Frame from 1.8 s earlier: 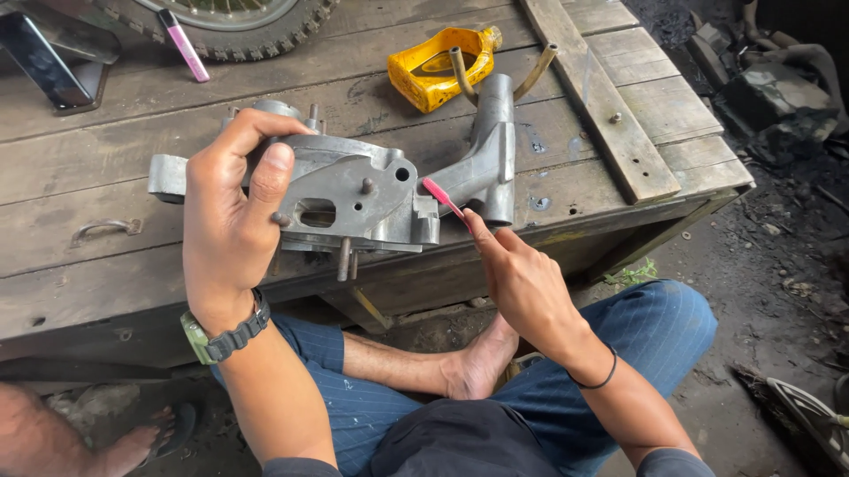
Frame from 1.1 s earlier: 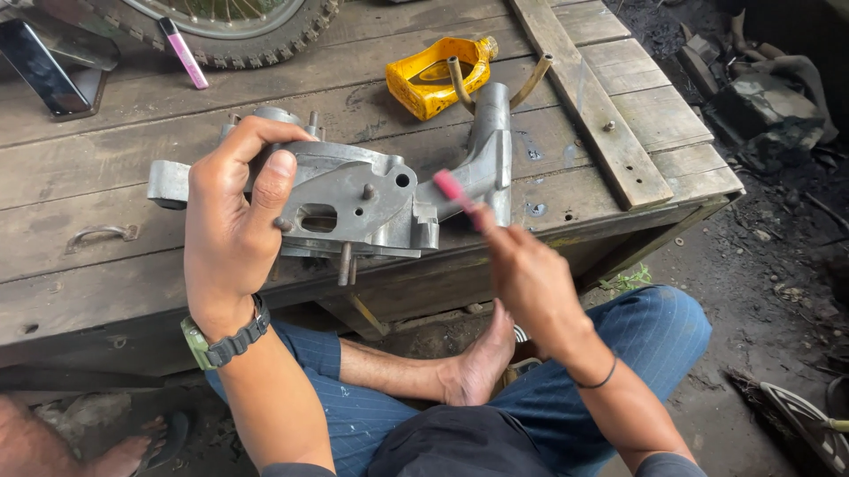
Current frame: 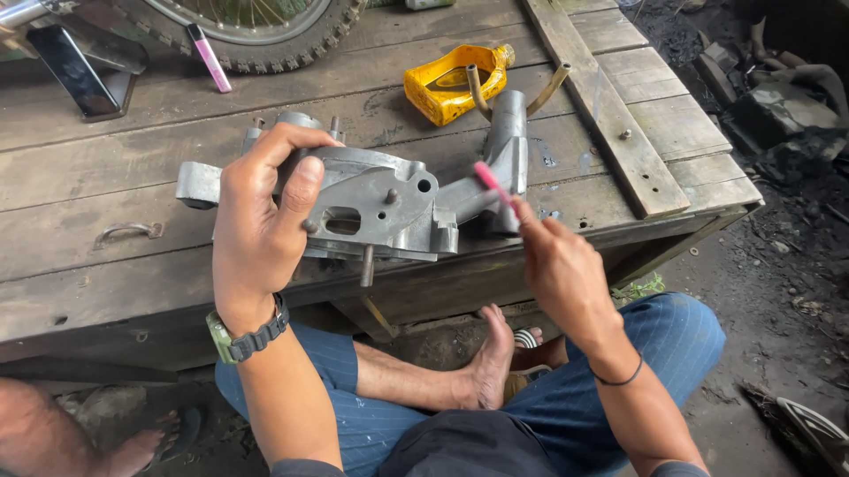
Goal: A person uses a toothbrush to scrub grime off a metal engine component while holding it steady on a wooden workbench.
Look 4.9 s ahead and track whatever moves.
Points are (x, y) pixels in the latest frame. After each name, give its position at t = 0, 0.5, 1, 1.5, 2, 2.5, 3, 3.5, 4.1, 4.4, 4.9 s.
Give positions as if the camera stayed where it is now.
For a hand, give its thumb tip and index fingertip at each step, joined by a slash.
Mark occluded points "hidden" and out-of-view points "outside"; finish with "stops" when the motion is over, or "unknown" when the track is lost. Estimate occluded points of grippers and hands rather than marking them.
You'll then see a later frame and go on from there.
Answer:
pink toothbrush: (503, 195) (468, 216) (494, 201) (509, 191) (471, 217) (484, 209) (516, 191) (476, 215) (509, 193) (470, 219) (485, 211)
right hand: (534, 239)/(519, 193) (497, 259)/(483, 215) (523, 243)/(509, 203) (531, 236)/(523, 197) (504, 262)/(489, 218) (514, 249)/(499, 208) (538, 231)/(528, 197) (506, 261)/(491, 217) (532, 235)/(521, 196) (511, 263)/(488, 219) (516, 252)/(500, 213)

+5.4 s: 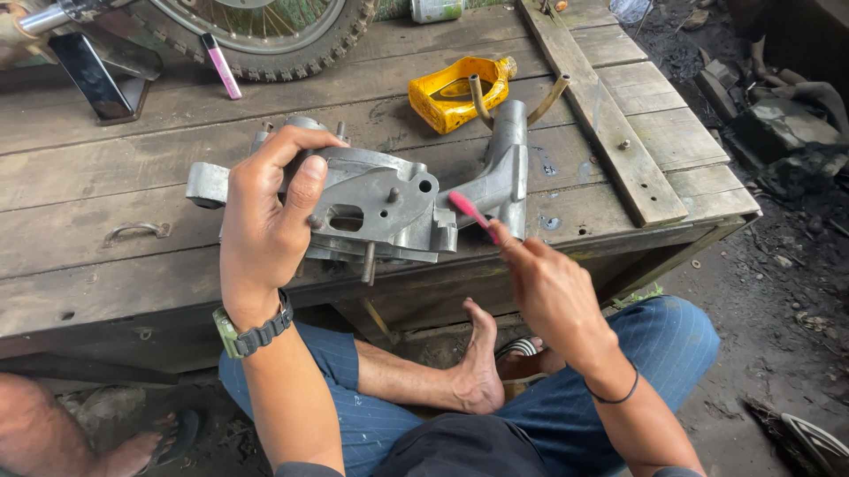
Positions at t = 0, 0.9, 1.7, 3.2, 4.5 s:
pink toothbrush: (480, 220) (478, 220) (495, 210) (492, 207) (507, 202)
right hand: (516, 265)/(498, 221) (511, 266)/(493, 221) (530, 251)/(511, 211) (529, 253)/(507, 215) (533, 245)/(520, 212)

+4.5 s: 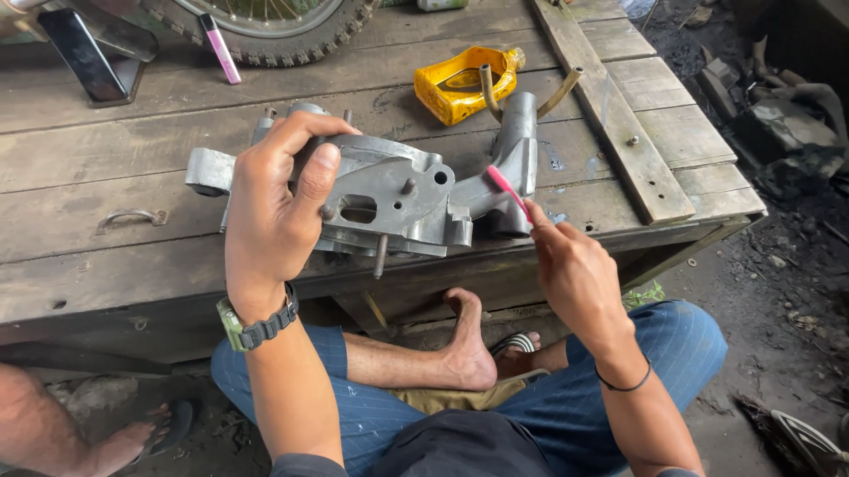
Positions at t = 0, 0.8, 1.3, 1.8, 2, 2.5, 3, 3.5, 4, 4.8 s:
pink toothbrush: (516, 197) (495, 211) (501, 207) (509, 196) (472, 220) (497, 206) (487, 210) (493, 199) (499, 208) (504, 207)
right hand: (541, 242)/(528, 207) (523, 254)/(510, 213) (534, 250)/(517, 210) (535, 240)/(526, 198) (511, 275)/(490, 221) (528, 251)/(514, 208) (521, 263)/(503, 211) (523, 247)/(510, 201) (530, 263)/(518, 211) (532, 254)/(520, 210)

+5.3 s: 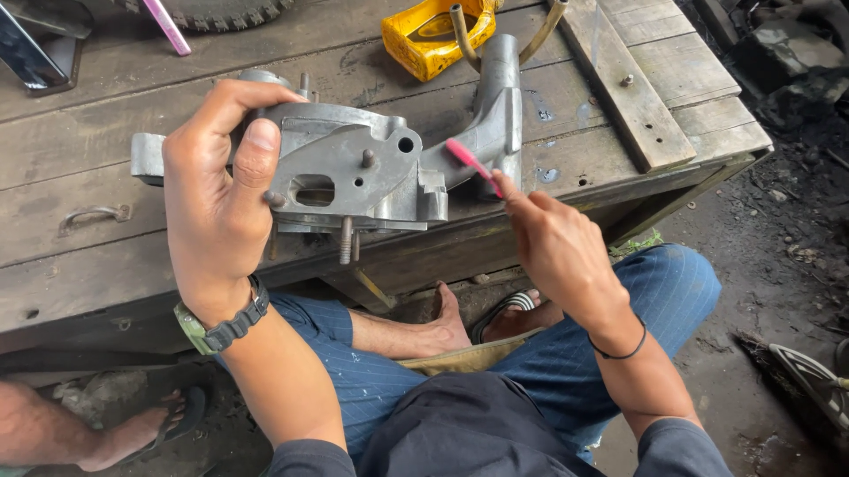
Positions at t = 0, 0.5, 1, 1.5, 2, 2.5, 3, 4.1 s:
pink toothbrush: (482, 171) (494, 162) (468, 164) (451, 180) (478, 164) (488, 163) (467, 176) (467, 181)
left hand: (266, 118)/(303, 109) (265, 117)/(299, 108) (268, 105)/(285, 117) (265, 106)/(286, 116) (268, 112)/(288, 118) (270, 118)/(290, 119) (265, 118)/(288, 112) (268, 116)/(290, 112)
right hand: (518, 218)/(500, 172) (529, 211)/(513, 161) (509, 219)/(484, 167) (500, 242)/(471, 185) (512, 215)/(494, 166) (531, 218)/(506, 168) (521, 239)/(486, 177) (517, 240)/(484, 180)

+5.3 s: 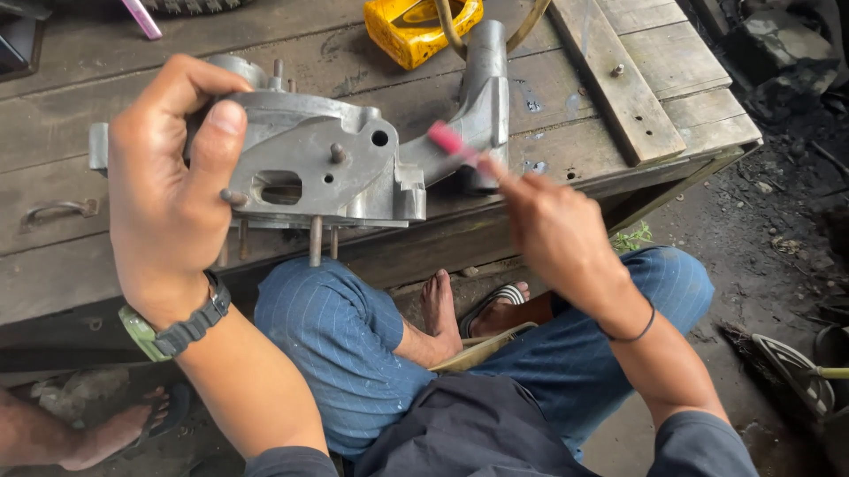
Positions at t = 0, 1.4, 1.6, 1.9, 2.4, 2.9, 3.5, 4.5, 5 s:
pink toothbrush: (471, 156) (468, 155) (521, 116) (505, 126) (525, 116) (497, 137) (513, 130) (527, 122) (489, 148)
left hand: (232, 103)/(250, 109) (216, 72)/(225, 138) (211, 72)/(227, 136) (215, 79)/(230, 136) (212, 72)/(224, 138) (221, 76)/(210, 148) (302, 339)/(327, 322) (302, 277)/(367, 278) (50, 359)/(100, 299)
right hand: (524, 210)/(489, 155) (494, 124)/(496, 121) (563, 102)/(566, 84) (557, 99)/(548, 90) (565, 91)/(570, 83) (536, 152)/(518, 133) (553, 159)/(518, 125) (569, 153)/(535, 123) (516, 179)/(503, 156)

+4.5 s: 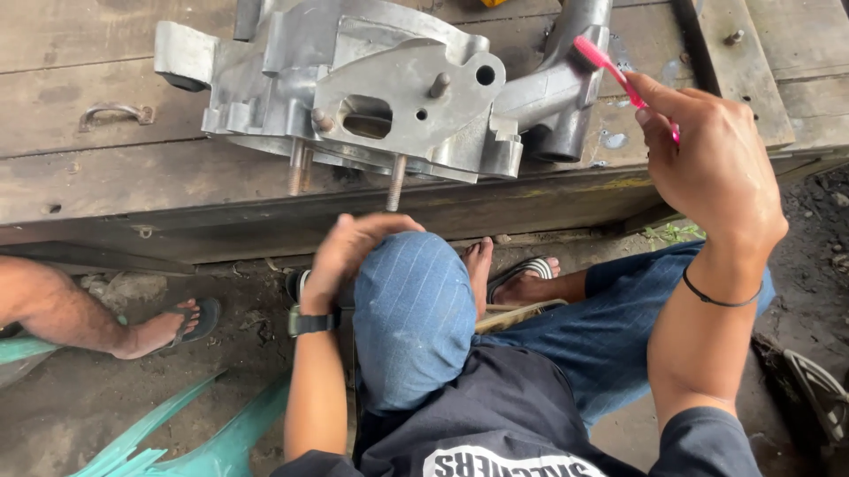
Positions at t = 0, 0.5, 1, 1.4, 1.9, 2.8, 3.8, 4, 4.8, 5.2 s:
pink toothbrush: (620, 77) (571, 102) (576, 101) (517, 113) (534, 119) (550, 113) (582, 85) (517, 120) (546, 104) (559, 97)
left hand: (346, 213)/(409, 224) (126, 253)/(170, 198) outside/(281, 40) outside/(264, 52) outside/(269, 50) outside/(282, 53) outside/(292, 60) outside/(289, 55) outside/(287, 56) outside/(327, 35)
right hand: (661, 120)/(629, 79) (594, 142)/(585, 113) (594, 136)/(584, 89) (563, 190)/(528, 109) (575, 181)/(546, 106) (589, 175)/(564, 102) (611, 151)/(595, 78) (561, 187)/(528, 111) (582, 172)/(557, 97) (591, 161)/(572, 87)

